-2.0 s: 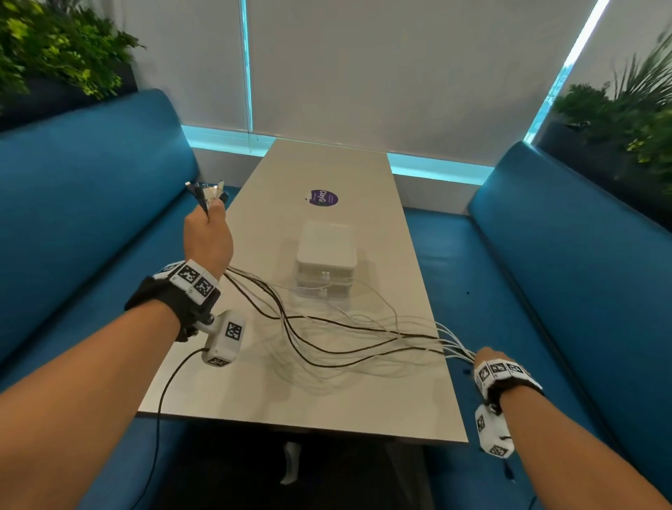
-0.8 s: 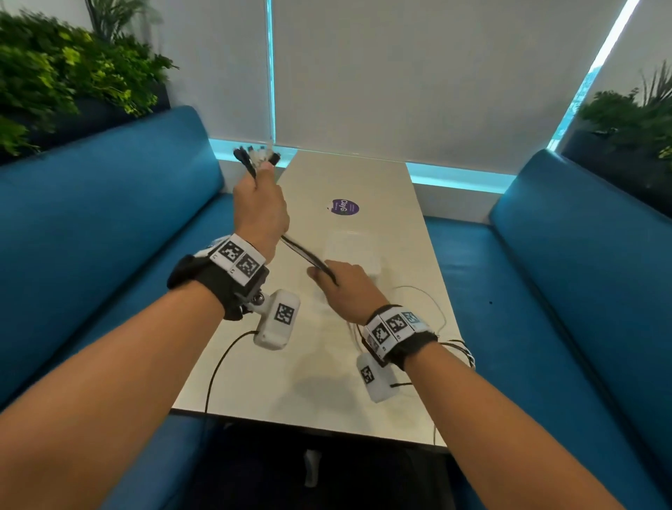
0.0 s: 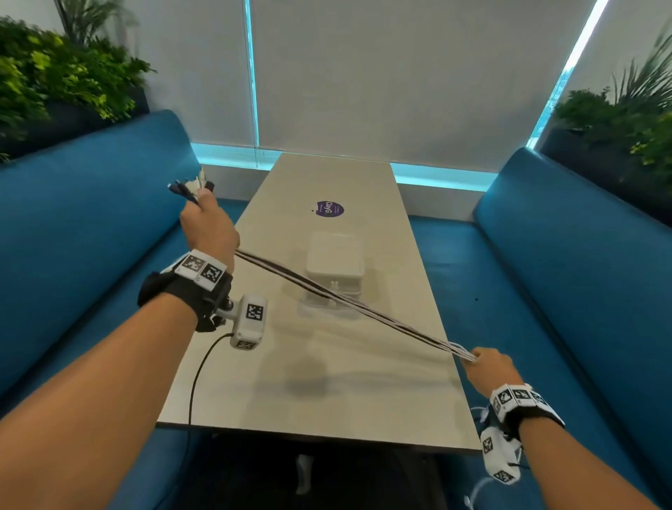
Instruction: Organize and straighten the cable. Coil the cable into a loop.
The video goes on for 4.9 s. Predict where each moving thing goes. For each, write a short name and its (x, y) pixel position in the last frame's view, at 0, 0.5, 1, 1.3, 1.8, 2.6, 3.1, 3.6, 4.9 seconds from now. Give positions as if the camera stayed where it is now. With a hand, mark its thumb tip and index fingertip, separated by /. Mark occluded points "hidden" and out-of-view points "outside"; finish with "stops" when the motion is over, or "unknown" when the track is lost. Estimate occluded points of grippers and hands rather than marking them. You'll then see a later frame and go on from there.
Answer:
bundle of black and white cables: (331, 294) (315, 320) (315, 316) (279, 290) (266, 303) (296, 285) (301, 298) (308, 296) (307, 289)
left hand: (198, 187)/(215, 203) (195, 189)/(213, 202) (251, 207)/(260, 227) (253, 215)/(264, 233) (234, 240)/(240, 251) (298, 285)/(296, 305) (304, 315)/(294, 306) (297, 305)/(295, 308) (290, 283)/(289, 302)
right hand: (470, 358)/(474, 375) (433, 384)/(451, 359) (332, 317)/(352, 261) (272, 299)/(277, 305) (281, 305)/(290, 325) (302, 297)/(311, 312) (309, 302)/(316, 315) (318, 301)/(323, 310) (322, 309)/(322, 314)

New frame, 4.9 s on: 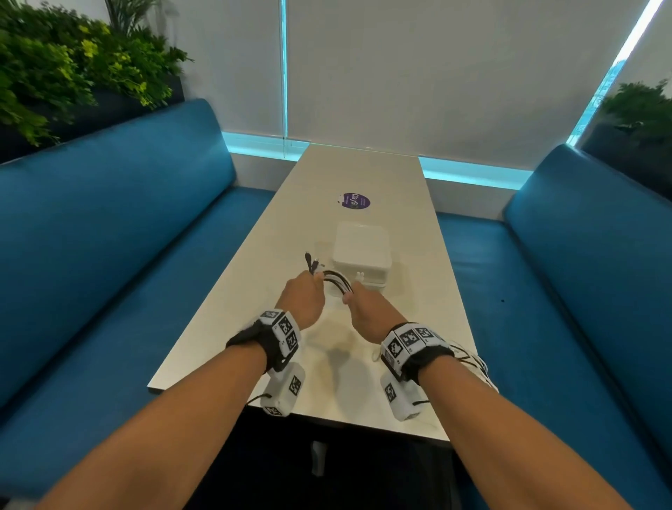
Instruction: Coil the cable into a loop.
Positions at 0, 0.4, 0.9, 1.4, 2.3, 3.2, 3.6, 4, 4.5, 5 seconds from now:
bundle of black and white cables: (334, 278) (325, 278) (327, 299) (326, 304) (331, 331) (348, 319) (348, 318) (332, 265) (336, 284) (331, 279)
left hand: (318, 271)/(315, 289) (353, 268)/(338, 290) (307, 257)/(322, 282) (312, 248)/(320, 273) (350, 293)/(339, 315) (327, 324)/(333, 318) (340, 324)/(330, 314) (329, 267)/(310, 275) (368, 282)/(353, 309) (337, 252)/(344, 279)
right hand: (349, 298)/(348, 303) (340, 305)/(334, 309) (336, 316)/(343, 328) (327, 314)/(326, 326) (347, 325)/(366, 333) (361, 326)/(374, 335) (359, 321)/(372, 331) (358, 293)/(363, 306) (348, 312)/(338, 324) (347, 309)/(348, 324)

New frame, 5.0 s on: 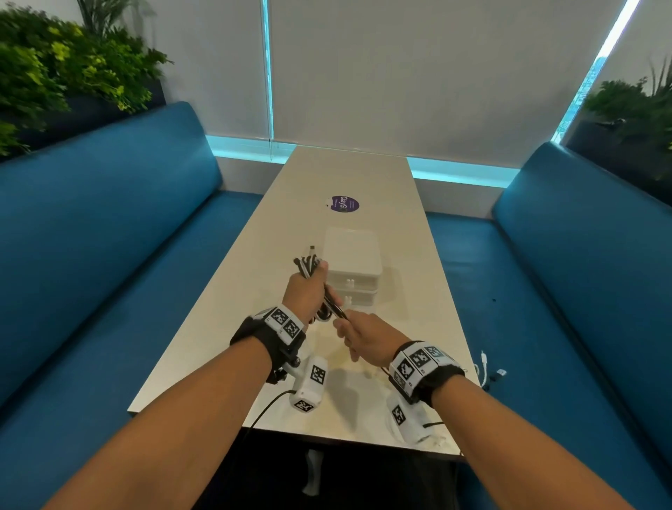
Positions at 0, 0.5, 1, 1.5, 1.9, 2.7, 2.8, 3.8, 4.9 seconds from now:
bundle of black and white cables: (320, 289) (305, 255) (295, 250) (337, 311) (336, 310) (334, 308) (331, 299) (322, 298) (316, 284)
left hand: (325, 261)/(333, 289) (325, 245)/(324, 273) (314, 240)/(305, 264) (353, 346)/(336, 326) (318, 322)/(319, 317) (319, 309)/(314, 305) (318, 302)/(313, 300) (351, 280)/(347, 288) (332, 288)/(334, 285)
right hand: (338, 320)/(339, 335) (319, 313)/(317, 323) (330, 340)/(343, 351) (339, 328)/(342, 327) (351, 322)/(359, 321) (351, 325)/(356, 319) (349, 318)/(353, 310) (339, 308)/(339, 263) (341, 295)/(331, 274)

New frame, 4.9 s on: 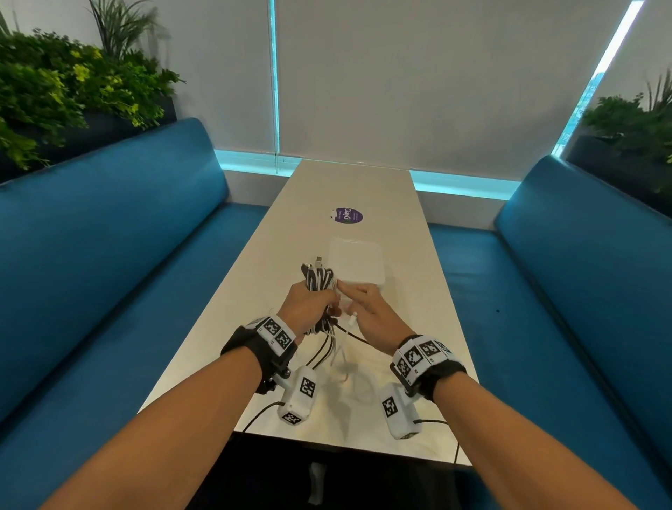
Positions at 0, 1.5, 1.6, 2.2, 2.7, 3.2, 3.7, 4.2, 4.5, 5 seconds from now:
bundle of black and white cables: (320, 292) (340, 312) (342, 313) (325, 303) (336, 316) (315, 296) (324, 306) (312, 302) (317, 296) (326, 314)
left hand: (336, 297)/(338, 294) (350, 348)/(349, 316) (344, 342)/(348, 310) (320, 320)/(327, 315) (348, 334)/(340, 331) (333, 296)/(333, 298) (348, 307)/(345, 303) (330, 317)/(328, 307) (333, 298)/(331, 305) (336, 328)/(329, 329)
right hand: (344, 304)/(335, 283) (344, 322)/(339, 326) (344, 322)/(338, 326) (346, 324)/(347, 324) (349, 322)/(342, 319) (339, 318)/(329, 324) (342, 327)/(344, 346) (346, 330)/(347, 348) (335, 339)/(331, 357) (352, 351)/(353, 361)

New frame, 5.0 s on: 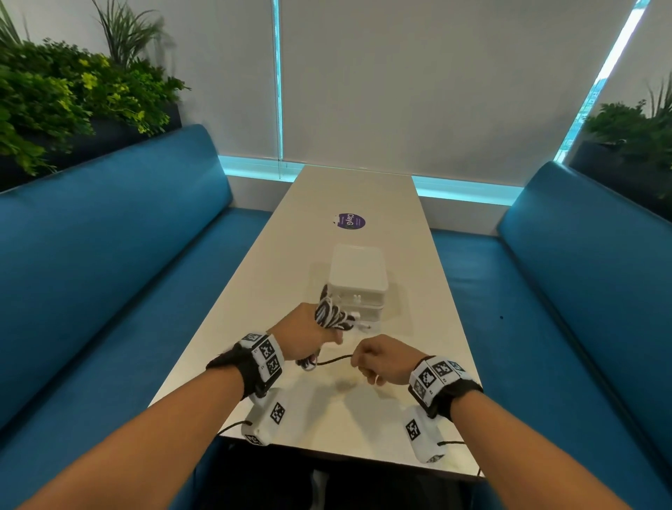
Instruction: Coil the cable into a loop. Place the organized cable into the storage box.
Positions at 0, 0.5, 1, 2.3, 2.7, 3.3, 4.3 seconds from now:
bundle of black and white cables: (329, 321) (346, 344) (359, 364) (363, 357) (347, 338) (351, 329) (361, 312)
left hand: (339, 334)/(333, 336) (331, 350)/(333, 343) (345, 343)/(350, 341) (333, 332)/(348, 320) (322, 321)/(335, 319) (334, 329)/(338, 329) (351, 332)/(349, 311)
right hand: (355, 357)/(356, 368) (371, 351)/(368, 354) (331, 360)/(332, 359) (332, 357)/(337, 345) (340, 354)/(348, 349) (350, 332)/(356, 327) (374, 313)/(377, 310)

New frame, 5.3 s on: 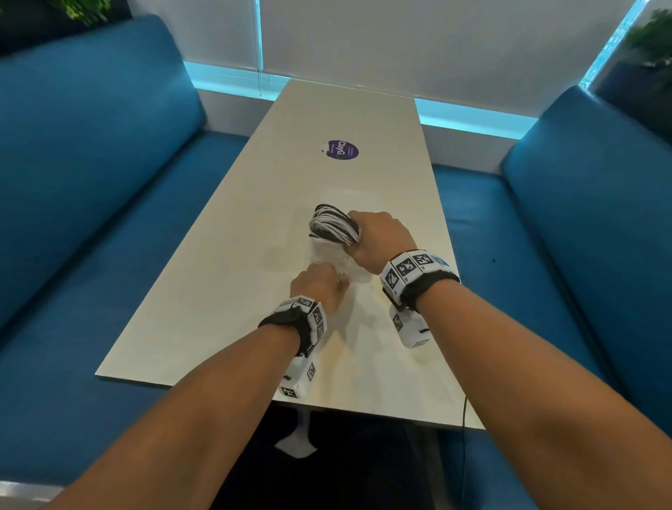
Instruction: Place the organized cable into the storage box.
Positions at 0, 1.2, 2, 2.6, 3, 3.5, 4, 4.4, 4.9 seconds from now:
bundle of black and white cables: (336, 225) (336, 224) (334, 224) (332, 220) (343, 288) (339, 283) (337, 281) (338, 283) (341, 289)
white storage box: (346, 209) (346, 209) (346, 209) (346, 209) (346, 209) (346, 209) (341, 224) (352, 224) (350, 218)
clear plastic drawer: (348, 274) (343, 279) (336, 311) (336, 311) (336, 311) (336, 311) (338, 324) (341, 323) (353, 314)
left hand: (346, 274)/(331, 280) (327, 269)/(318, 284) (313, 262)/(296, 292) (319, 276)/(317, 233) (316, 278)/(330, 230) (331, 277)/(330, 237) (327, 284)/(328, 237) (325, 275)/(324, 226) (334, 271)/(331, 220)
right hand: (345, 243)/(348, 234) (345, 241)/(350, 232) (344, 241)/(349, 233) (344, 239)/(349, 230) (364, 294)/(370, 294) (323, 311)/(336, 304) (340, 297)/(361, 283) (346, 285)/(356, 297) (344, 273)/(361, 286)

